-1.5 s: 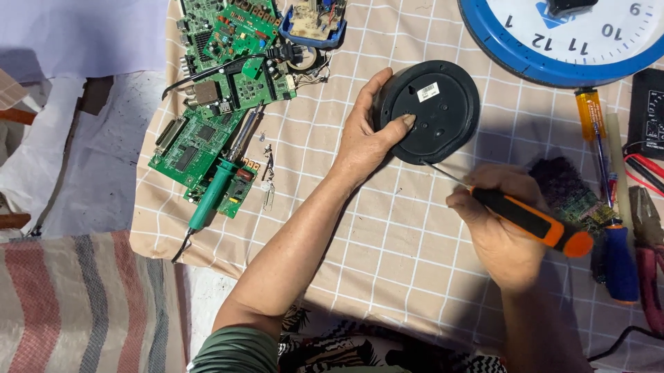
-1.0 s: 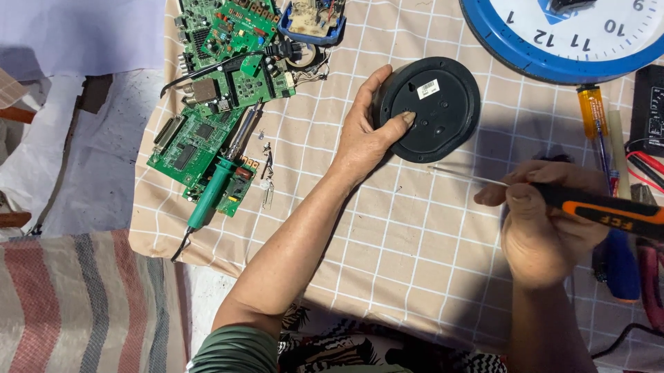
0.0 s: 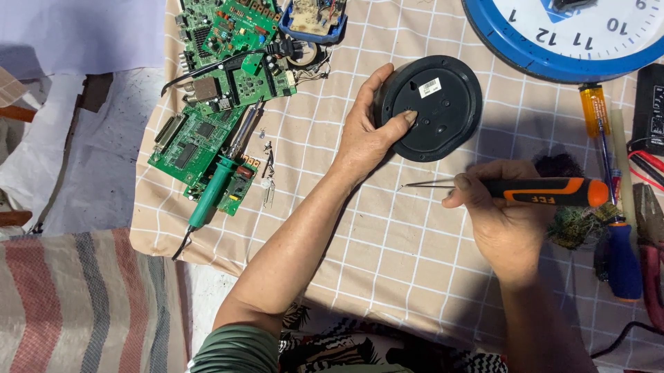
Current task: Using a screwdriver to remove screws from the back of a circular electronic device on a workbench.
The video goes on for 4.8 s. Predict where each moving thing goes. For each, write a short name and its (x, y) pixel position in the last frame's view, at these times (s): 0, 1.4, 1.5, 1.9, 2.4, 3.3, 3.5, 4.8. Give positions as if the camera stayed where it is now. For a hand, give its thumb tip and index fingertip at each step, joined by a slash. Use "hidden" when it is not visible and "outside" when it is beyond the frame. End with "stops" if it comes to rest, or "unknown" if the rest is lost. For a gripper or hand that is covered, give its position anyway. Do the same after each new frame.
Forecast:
orange and black screwdriver: (510, 190) (527, 192) (550, 199) (648, 177) (615, 123) (571, 131) (562, 132) (535, 137)
tiny metal screw: (400, 186) (408, 183) (413, 178) (463, 122) (457, 67) (459, 57) (453, 60) (441, 69)
right hand: (461, 172)/(462, 185) (481, 174)/(489, 178) (498, 181)/(519, 181) (600, 139)/(618, 150) (565, 79)/(590, 90) (526, 87)/(549, 98) (516, 90)/(539, 102) (489, 100)/(510, 112)

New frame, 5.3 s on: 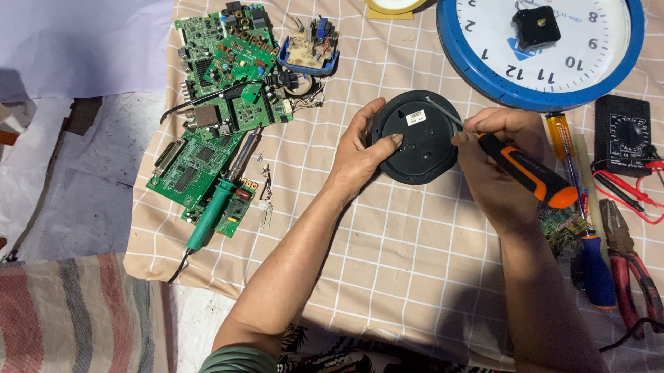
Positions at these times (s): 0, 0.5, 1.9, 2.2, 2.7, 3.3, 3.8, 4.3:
orange and black screwdriver: (504, 155) (544, 127) (591, 122) (607, 127) (584, 127) (530, 136) (524, 129) (525, 119)
round black plastic device: (415, 137) (416, 137) (421, 160) stops
left hand: (398, 139)/(383, 101) (399, 140)/(384, 101) (403, 155)/(403, 114) (404, 159)/(409, 118) stops
right hand: (463, 129)/(482, 128) (503, 107)/(507, 108) (535, 117)/(585, 95) (606, 119)/(607, 94) (559, 115)/(586, 110) (497, 137)/(526, 112) (514, 138)/(531, 111) (523, 132)/(537, 100)

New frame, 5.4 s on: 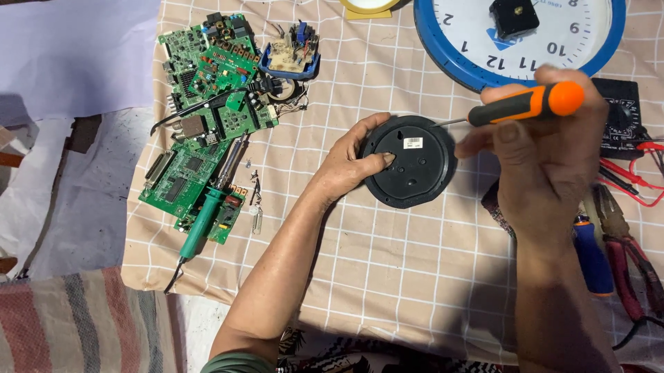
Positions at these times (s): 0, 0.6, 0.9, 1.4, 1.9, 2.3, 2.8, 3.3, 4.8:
orange and black screwdriver: (500, 111) (514, 112) (519, 115) (500, 124) (489, 125) stops
right hand: (508, 121)/(549, 82) (537, 122)/(597, 71) (533, 114)/(609, 98) (520, 128)/(582, 115) (501, 136)/(552, 110) (511, 138)/(552, 99) (510, 135)/(565, 101) (505, 131)/(577, 109) (507, 129)/(558, 110)

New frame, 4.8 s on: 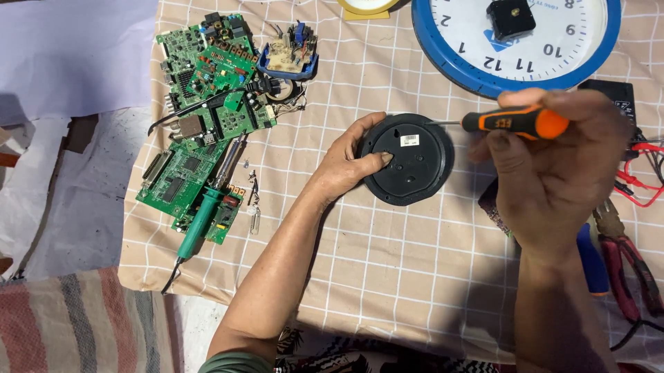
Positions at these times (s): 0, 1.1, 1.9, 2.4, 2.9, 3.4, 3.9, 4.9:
orange and black screwdriver: (491, 122) (488, 125) (488, 123) (489, 127) (541, 131) (490, 171) (462, 173) (439, 177)
round black plastic device: (407, 159) (408, 158) (408, 160) (410, 159) (409, 158) (401, 136) stops
left hand: (386, 159)/(387, 117) (386, 159)/(387, 116) (387, 160)/(387, 117) (387, 159)/(388, 116) (388, 157)/(387, 115) (381, 141)/(366, 99) stops
right hand: (504, 128)/(554, 109) (494, 133)/(549, 113) (491, 138)/(551, 100) (483, 139)/(539, 100) (541, 128)/(590, 109) (494, 165)/(541, 149) (461, 167)/(496, 151) (469, 193)/(438, 154)

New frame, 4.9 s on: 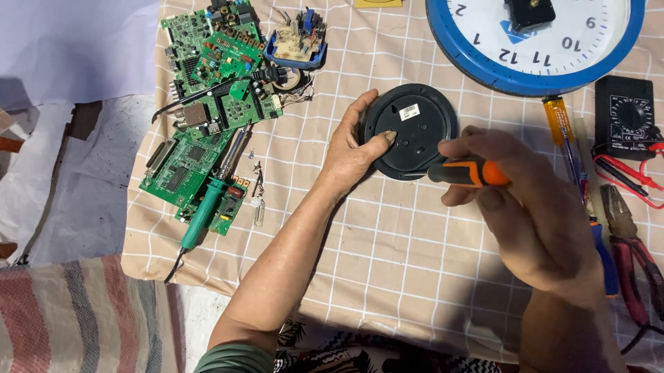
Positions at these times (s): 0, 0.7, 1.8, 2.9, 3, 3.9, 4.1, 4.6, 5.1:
orange and black screwdriver: (451, 173) (451, 174) (457, 181) (445, 193) (446, 190) (439, 197) (447, 186) (444, 186) (440, 193)
right hand: (483, 190)/(451, 149) (476, 196)/(466, 161) (456, 205)/(486, 174) (448, 230)/(465, 186) (449, 219)/(456, 184) (448, 235)/(457, 186) (452, 217)/(455, 170) (449, 221)/(449, 171) (446, 232)/(441, 179)

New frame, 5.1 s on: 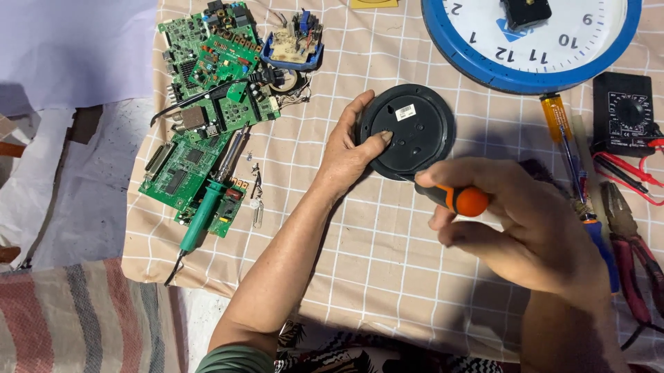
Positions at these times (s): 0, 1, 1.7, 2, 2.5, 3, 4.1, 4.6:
orange and black screwdriver: (436, 192) (434, 197) (433, 204) (431, 206) (428, 199) (427, 205) (443, 204) (440, 205)
right hand: (442, 231)/(437, 178) (433, 243)/(436, 183) (444, 244)/(433, 204) (426, 257)/(440, 193) (437, 241)/(429, 191) (439, 247)/(427, 197) (433, 244)/(453, 200) (426, 247)/(440, 185)

